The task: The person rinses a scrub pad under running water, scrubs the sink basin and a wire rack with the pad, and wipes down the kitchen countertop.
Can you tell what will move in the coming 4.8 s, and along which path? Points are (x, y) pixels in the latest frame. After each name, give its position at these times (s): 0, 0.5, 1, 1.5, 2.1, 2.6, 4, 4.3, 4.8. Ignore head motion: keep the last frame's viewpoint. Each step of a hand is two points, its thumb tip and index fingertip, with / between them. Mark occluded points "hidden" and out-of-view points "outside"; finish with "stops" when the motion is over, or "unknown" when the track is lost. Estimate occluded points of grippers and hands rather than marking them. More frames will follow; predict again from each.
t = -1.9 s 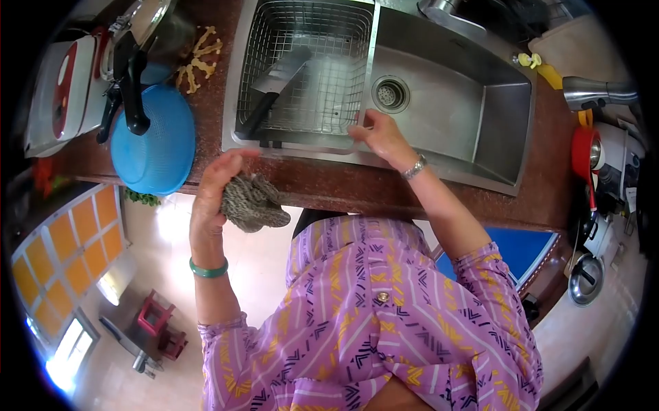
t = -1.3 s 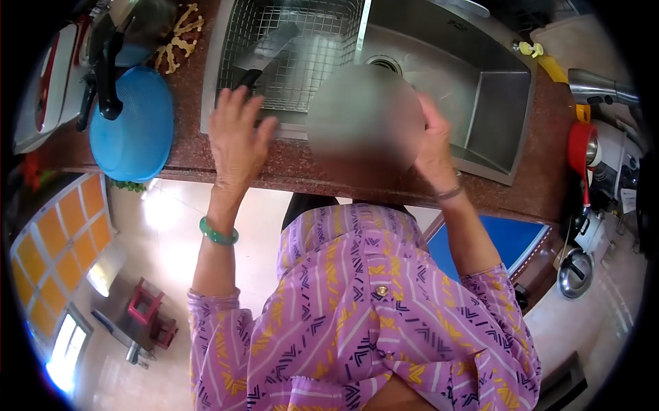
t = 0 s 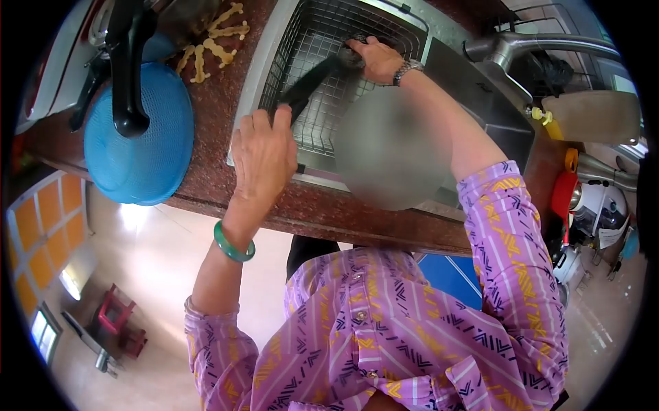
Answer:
gray-green scrub cloth: (351, 59) (327, 33) (314, 47) (313, 53) (324, 81) (317, 34) (338, 87) (324, 119) (325, 117)
black-handled cleaver: (306, 86) (268, 111) (269, 117) (270, 123) stops
left hand: (280, 133)/(285, 108) (261, 146)/(265, 133) (269, 115)/(246, 86) (262, 91)/(252, 56) (264, 80)/(276, 42) (256, 83)/(270, 41) stops
right hand: (368, 68)/(349, 41) (335, 39)/(321, 17) (327, 58)/(310, 40) (327, 63)/(305, 47) (339, 84)/(322, 75) (331, 42)/(322, 34) (336, 71)/(332, 68) (331, 118)/(320, 106) (329, 119)/(333, 114)

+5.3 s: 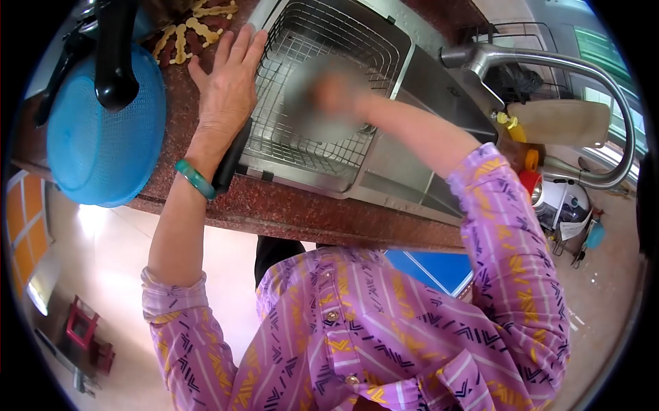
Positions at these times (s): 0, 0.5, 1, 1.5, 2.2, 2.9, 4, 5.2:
gray-green scrub cloth: (312, 97) hidden hidden hidden hidden hidden (316, 136) (434, 199)
black-handled cleaver: (248, 121) (248, 121) (248, 121) (248, 121) (248, 121) (248, 121) (248, 121) (251, 107)
left hand: (239, 70)/(262, 33) (240, 68)/(264, 32) (239, 66)/(263, 30) (239, 70)/(266, 31) (246, 60)/(266, 28) (242, 65)/(254, 32) (250, 58)/(261, 30) (242, 140)/(233, 119)
right hand: (320, 86)/(325, 86) (355, 58)/(353, 55) (377, 57)/(374, 47) (359, 52)/(362, 41) (336, 77)/(337, 71) (325, 107)/(327, 109) (329, 141)/(321, 138) (432, 179)/(426, 175)

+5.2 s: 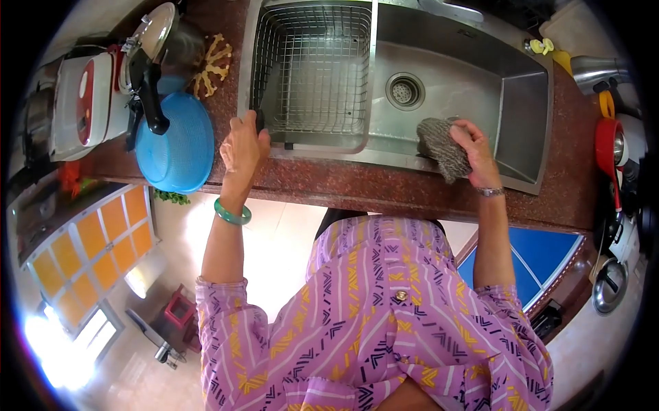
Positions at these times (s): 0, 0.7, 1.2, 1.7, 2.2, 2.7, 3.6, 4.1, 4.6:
gray-green scrub cloth: (443, 147) (346, 73) (280, 31) (323, 65) (422, 112) (495, 150) (472, 137) stops
black-handled cleaver: (264, 107) (266, 98) (269, 94) (270, 89) (269, 96) (270, 103) stops
steel pull-out faucet spray head: (593, 70) (593, 70) (593, 70) (593, 70) (593, 70) (593, 70) (600, 68) (599, 69) (606, 78)
steel faucet lever: (463, 12) (463, 12) (463, 12) (463, 12) (463, 12) (463, 12) outside stops
left hand: (262, 131)/(251, 119) (264, 122)/(242, 99) (264, 117)/(241, 92) (261, 114)/(241, 89) (264, 113)/(240, 92) (475, 42)/(483, 5) (492, 34)/(491, 15) (489, 25)/(486, 18) (486, 19)/(480, 14)
right hand: (452, 129)/(448, 127) (338, 57)/(339, 45) (276, 20)/(278, 18) (326, 93)/(327, 88) (464, 121)/(445, 101) (508, 160)/(511, 150) (595, 72)/(589, 67) (595, 72)/(589, 52) (613, 88)/(602, 71)

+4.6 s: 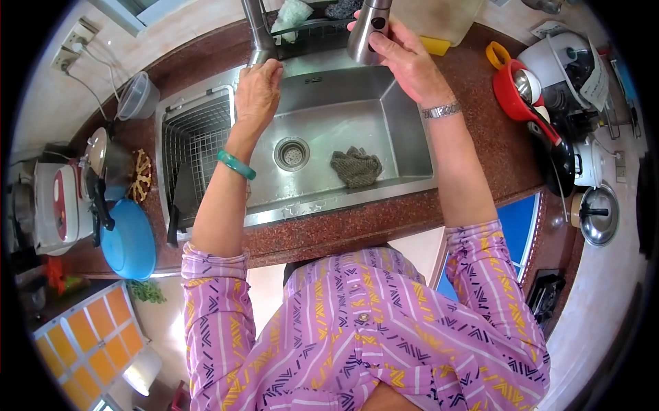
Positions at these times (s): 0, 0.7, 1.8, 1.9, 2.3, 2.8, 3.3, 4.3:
steel pull-out faucet spray head: (369, 31) (369, 31) (363, 34) (364, 34) (361, 34) (351, 48) (353, 65) (295, 59)
steel faucet lever: (264, 63) (264, 63) (261, 65) (261, 64) (257, 75) stops
left hand: (281, 70)/(279, 68) (281, 71)/(278, 69) (279, 73)/(276, 72) (280, 73)/(276, 72) (273, 86)/(268, 83) (257, 143)/(244, 124) (250, 184)/(239, 178) (249, 182)/(240, 181)
right hand: (373, 32)/(367, 28) (362, 39)/(369, 16) (357, 44)/(365, 15) (356, 43)/(363, 15) (357, 43)/(360, 19) (344, 61)/(350, 44) (342, 84)/(353, 71) (284, 72)/(288, 56)

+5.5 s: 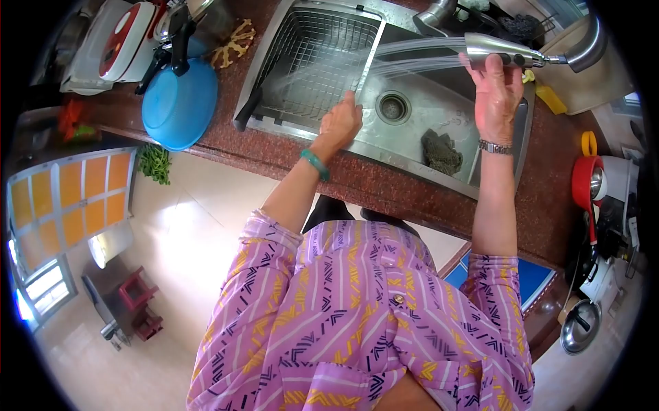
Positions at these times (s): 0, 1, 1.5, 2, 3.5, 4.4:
steel pull-out faucet spray head: (499, 52) (506, 50) (506, 49) (495, 45) (487, 33) (428, 37)
right hand: (495, 57)/(493, 52) (494, 48)/(507, 42) (495, 50)/(501, 43) (485, 47)/(493, 36) (469, 29)/(487, 31) (404, 42)/(426, 39)

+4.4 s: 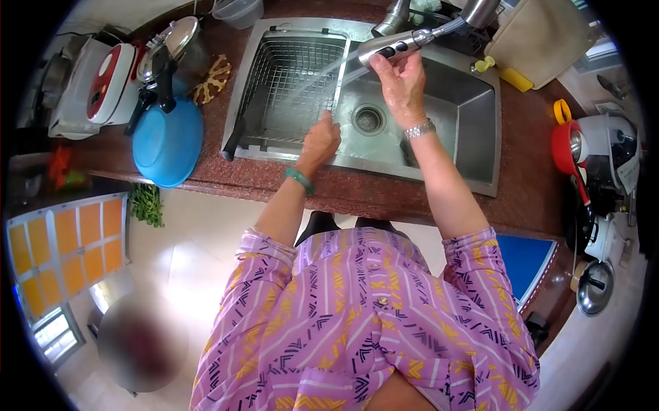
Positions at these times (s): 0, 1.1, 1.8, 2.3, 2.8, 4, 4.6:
steel pull-out faucet spray head: (391, 47) (390, 38) (405, 22) (416, 32) (433, 42) (444, 42) (444, 36)
left hand: (337, 124)/(328, 120) (338, 125)/(328, 121) (338, 124)/(328, 118) (342, 122)/(330, 118) (340, 115)/(330, 113) (331, 133)/(317, 127) (335, 138)/(322, 129)
right hand: (371, 55)/(390, 49) (376, 47)/(388, 35) (388, 28)/(408, 16) (395, 41)/(415, 33) (420, 48)/(433, 36) (433, 42)/(446, 28) (431, 33)/(451, 18)

